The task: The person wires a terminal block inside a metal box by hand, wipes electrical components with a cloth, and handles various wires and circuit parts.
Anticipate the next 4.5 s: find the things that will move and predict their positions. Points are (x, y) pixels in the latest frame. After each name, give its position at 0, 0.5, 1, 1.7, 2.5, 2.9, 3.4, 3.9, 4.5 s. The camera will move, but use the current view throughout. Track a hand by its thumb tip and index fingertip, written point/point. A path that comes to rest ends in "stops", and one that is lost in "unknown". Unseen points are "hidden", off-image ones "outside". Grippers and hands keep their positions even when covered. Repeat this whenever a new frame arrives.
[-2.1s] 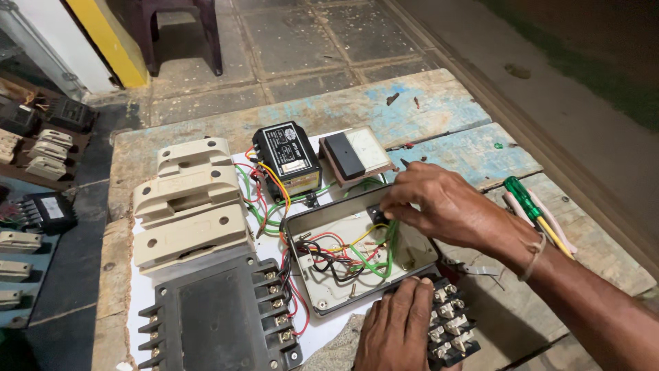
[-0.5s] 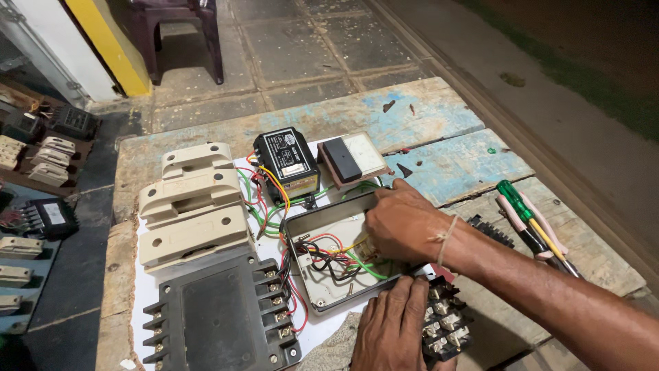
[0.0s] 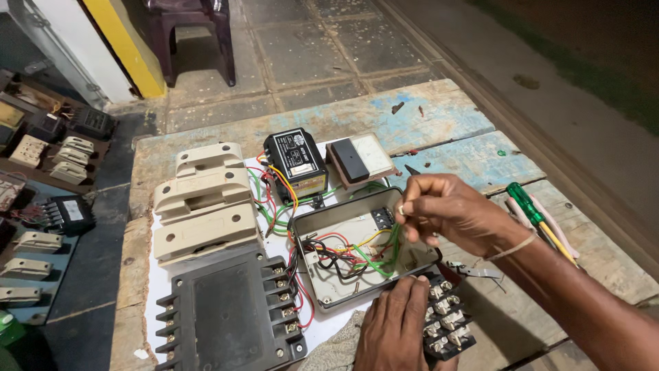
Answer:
small metal screw: (310, 236) (310, 236) (310, 236) hidden hidden hidden hidden hidden (432, 226)
left hand: (445, 339)/(417, 280) (455, 342)/(426, 278) (429, 310)/(430, 278) (427, 296)/(428, 278) (424, 298)/(427, 280) (422, 300)/(425, 279) (423, 307)/(426, 279) (424, 310)/(426, 279) (448, 330)/(428, 282)
right hand: (405, 206)/(410, 212) (372, 225)/(372, 244) (347, 238)/(343, 238) (321, 238)/(320, 236) (325, 249)/(314, 233) (325, 244)/(329, 234) (338, 251)/(345, 240) (342, 244)/(352, 245) (443, 222)/(424, 227)

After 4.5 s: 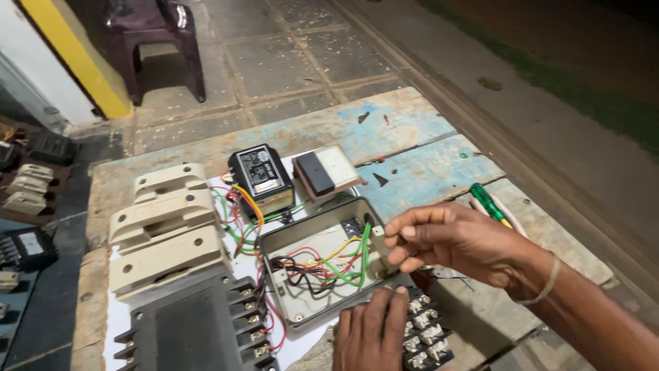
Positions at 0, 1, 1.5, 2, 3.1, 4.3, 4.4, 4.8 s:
small metal screw: (399, 235) (408, 258) (407, 270) (405, 265) (419, 279) (451, 281) (480, 272) (457, 320)
left hand: (423, 337)/(399, 291) (412, 278)/(403, 255) (402, 276)/(400, 270) (401, 274)/(403, 267) (421, 286)/(419, 276) (433, 314)/(430, 287) (429, 331)/(416, 288) outside/(406, 286)
right hand: (408, 230)/(391, 237) (420, 256)/(401, 253) (428, 250)/(415, 247) (414, 256)/(412, 254) (429, 265)/(428, 269) (472, 278)/(462, 283) (498, 274)/(490, 274) (476, 321)/(458, 315)

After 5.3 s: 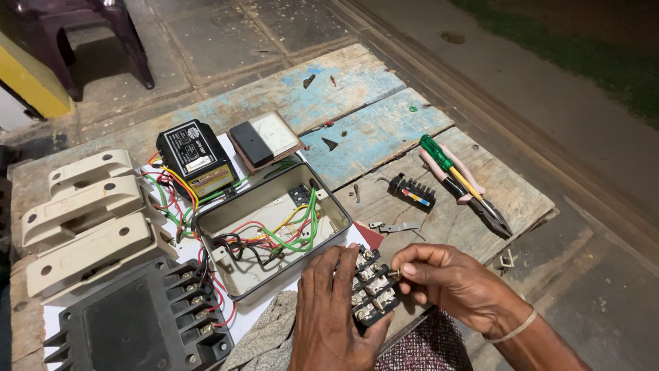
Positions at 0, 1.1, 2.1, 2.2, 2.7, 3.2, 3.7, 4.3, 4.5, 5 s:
small metal screw: (394, 272) (387, 274) (383, 274) (385, 273) (385, 273) (379, 277) stops
right hand: (405, 265)/(397, 267) (397, 267)/(393, 266) (394, 274)/(389, 269) (398, 272)/(392, 267) (397, 272)/(390, 269) (388, 281)/(387, 278) (390, 286)/(386, 275) (390, 286)/(386, 273) (385, 282)/(394, 279) (389, 284)/(395, 276)

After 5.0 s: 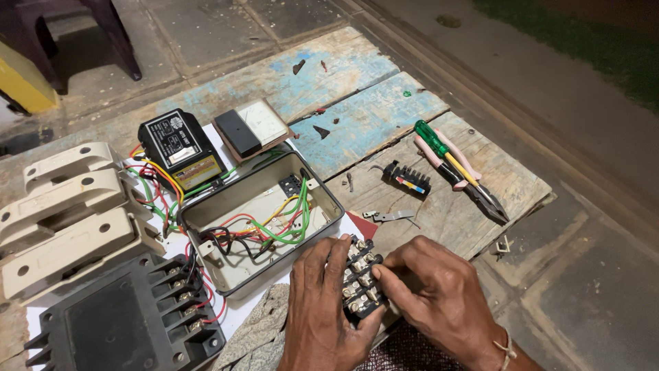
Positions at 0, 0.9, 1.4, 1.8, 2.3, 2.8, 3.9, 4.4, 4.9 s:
left hand: (378, 309)/(342, 236) (376, 312)/(343, 236) (374, 310)/(343, 236) (372, 308)/(344, 235) (373, 310)/(341, 236) (377, 313)/(331, 233) (337, 289)/(330, 253) (327, 285)/(325, 270) (320, 283)/(327, 269)
right hand: (382, 271)/(388, 264) (381, 273)/(392, 268) (381, 274)/(390, 267) (383, 274)/(391, 265) (379, 273)/(390, 267) (380, 277)/(388, 267) (373, 263)/(384, 255) (371, 257)/(381, 253) (369, 249)/(375, 240)

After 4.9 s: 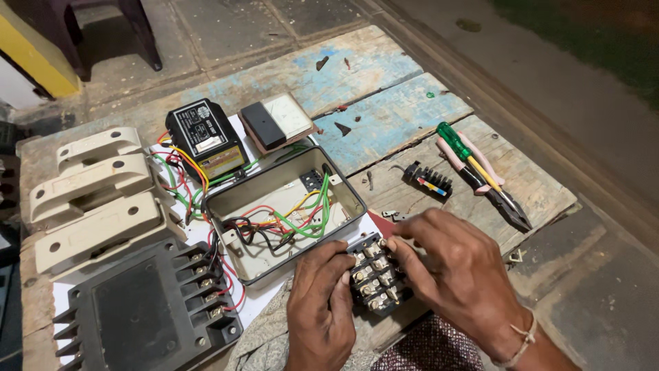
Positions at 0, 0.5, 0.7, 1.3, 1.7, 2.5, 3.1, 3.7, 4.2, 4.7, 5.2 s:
left hand: (341, 277)/(349, 262) (352, 266)/(339, 271) (354, 265)/(341, 274) (348, 266)/(344, 262) (351, 263)/(341, 266) (352, 295)/(356, 284) (348, 310)/(373, 287) (354, 305)/(369, 284) (355, 302)/(369, 282) (352, 303)/(369, 283) (350, 305)/(372, 282)
right hand: (392, 245)/(398, 236) (383, 246)/(390, 234) (384, 244)/(396, 239) (386, 243)/(393, 236) (385, 239)/(391, 233) (391, 256)/(408, 253) (395, 248)/(405, 243) (401, 275)/(405, 262) (401, 272)/(408, 265) (404, 270)/(407, 261) (402, 273)/(409, 267)

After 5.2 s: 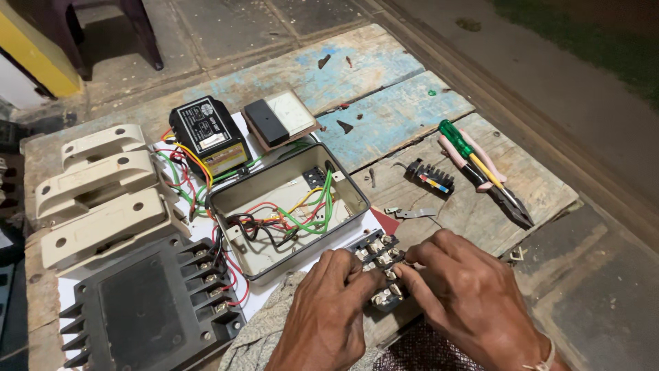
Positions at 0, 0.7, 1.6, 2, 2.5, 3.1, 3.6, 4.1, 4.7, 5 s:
left hand: (355, 301)/(377, 278) (352, 300)/(375, 279) (319, 272)/(333, 246) (264, 272)/(268, 250) (220, 233)/(223, 208) (236, 237)/(220, 211) (202, 254)/(184, 222) (215, 242)/(205, 226) (230, 243)/(235, 225) (238, 244)/(249, 229)
right hand: (407, 269)/(415, 262) (406, 267)/(412, 257) (401, 232)/(406, 227) (323, 196)/(322, 190) (317, 196)/(300, 184) (313, 187)/(304, 179) (280, 198)/(278, 196) (335, 202)/(323, 226) (288, 232)/(278, 238) (288, 238)/(288, 234)

